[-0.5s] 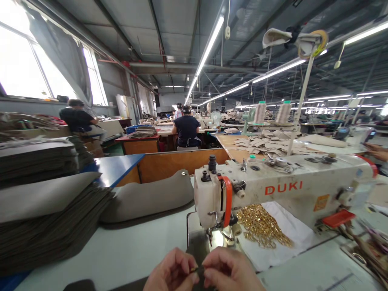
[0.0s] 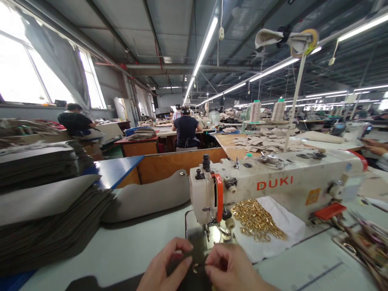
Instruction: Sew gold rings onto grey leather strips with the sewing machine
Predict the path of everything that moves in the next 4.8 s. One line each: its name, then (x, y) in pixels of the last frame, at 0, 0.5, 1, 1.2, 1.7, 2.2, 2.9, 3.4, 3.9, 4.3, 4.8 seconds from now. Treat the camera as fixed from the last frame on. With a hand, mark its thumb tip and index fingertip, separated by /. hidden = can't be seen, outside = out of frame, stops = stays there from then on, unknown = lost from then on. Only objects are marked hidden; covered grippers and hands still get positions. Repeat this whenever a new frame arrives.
dark grey leather panel: (136, 283) outside outside outside outside outside (149, 288) (152, 287) stops
small grey leather strip: (202, 269) (202, 268) (208, 267) (210, 265) (209, 266) (210, 262) (208, 259) (210, 257) (210, 255) stops
right hand: (210, 273)/(209, 276) (210, 269)/(210, 275) (208, 265)/(210, 276) (216, 261)/(212, 265) (218, 275)/(217, 280) outside outside outside outside/(211, 287) outside/(210, 284) outside/(210, 284)

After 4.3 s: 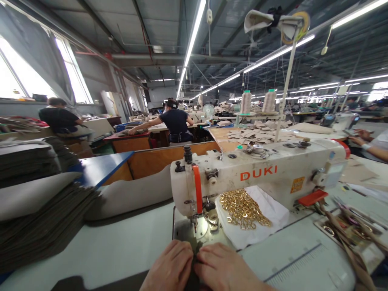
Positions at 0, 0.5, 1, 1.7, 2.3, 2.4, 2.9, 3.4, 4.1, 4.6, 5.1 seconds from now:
dark grey leather panel: (133, 283) (135, 283) (133, 285) (136, 284) outside outside (142, 266) (146, 253) (143, 257) (141, 265) (139, 266)
small grey leather strip: (195, 247) (195, 245) (195, 247) (196, 248) (196, 249) (195, 249) (197, 231) (195, 225) (196, 227) stops
left hand: (191, 254)/(197, 262) (192, 255)/(197, 261) (194, 254)/(198, 264) (193, 257)/(198, 262) (188, 258)/(197, 262) (187, 259)/(197, 261) (193, 234)/(199, 241) (194, 226)/(198, 231) (192, 227)/(198, 232) (188, 235)/(198, 234) (181, 244)/(197, 237)
right hand: (194, 290)/(196, 273) (197, 289)/(195, 274) outside/(194, 280) outside/(194, 283) (195, 282)/(194, 274) (195, 282)/(195, 273) (201, 258)/(201, 253) (202, 248)/(198, 245) (200, 247)/(199, 243) (199, 255)/(198, 248) (199, 255)/(200, 252)

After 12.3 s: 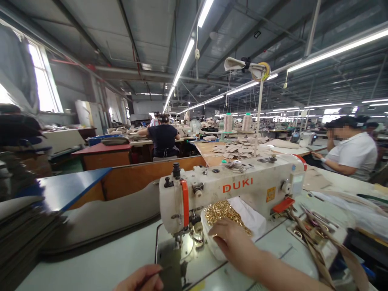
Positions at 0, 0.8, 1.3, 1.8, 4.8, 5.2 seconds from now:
gold ring: hidden (199, 265) (173, 281) (171, 281) hidden hidden
small grey leather strip: hidden hidden (166, 284) (164, 284) (175, 282) (178, 276)
right hand: (215, 239)/(207, 244) (200, 265)/(194, 270) (169, 284)/(170, 285) (171, 282)/(170, 283) (182, 281)/(177, 287) (178, 277)/(181, 283)

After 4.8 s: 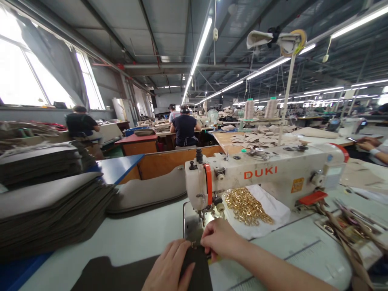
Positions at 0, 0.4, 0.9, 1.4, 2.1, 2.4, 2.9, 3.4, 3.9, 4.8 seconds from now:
dark grey leather panel: hidden (149, 274) (152, 274) (154, 273) (153, 270) (154, 266) (155, 265) (154, 264) (155, 263) (151, 266)
small grey leather strip: (200, 247) (202, 242) (202, 240) (202, 240) (203, 240) (203, 238) stops
right hand: (205, 247)/(202, 250) (202, 243)/(205, 248) (211, 247)/(209, 252) (209, 248)/(211, 252) (222, 283)/(216, 275) (206, 280)/(209, 268) (205, 279)/(205, 272) (205, 278)/(205, 270) (205, 278)/(205, 270) (205, 266)/(204, 259)

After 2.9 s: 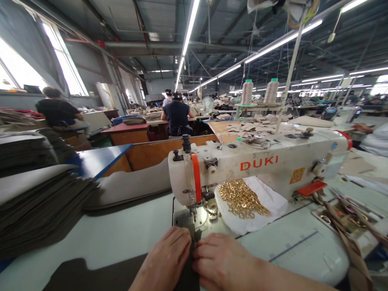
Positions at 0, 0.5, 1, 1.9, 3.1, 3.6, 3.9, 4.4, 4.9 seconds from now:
dark grey leather panel: (132, 273) (132, 273) (132, 271) (127, 275) (143, 243) (143, 243) (140, 248) (140, 247) (141, 240)
small grey leather strip: (193, 234) (194, 234) (193, 234) (192, 235) (194, 214) stops
left hand: (186, 240)/(193, 249) (187, 240)/(194, 248) (186, 240)/(194, 248) (186, 244)/(196, 247) (192, 217)/(198, 220) (191, 216)/(197, 220) (191, 219)/(196, 220) (181, 232)/(195, 224) (181, 229)/(194, 222)
right hand: (193, 281)/(194, 272) (194, 280)/(194, 271) (193, 280)/(194, 270) (194, 267)/(193, 259) (200, 234)/(199, 233) (199, 233)/(198, 232) (198, 241)/(199, 238) (197, 249)/(198, 247) (198, 245)/(201, 244)

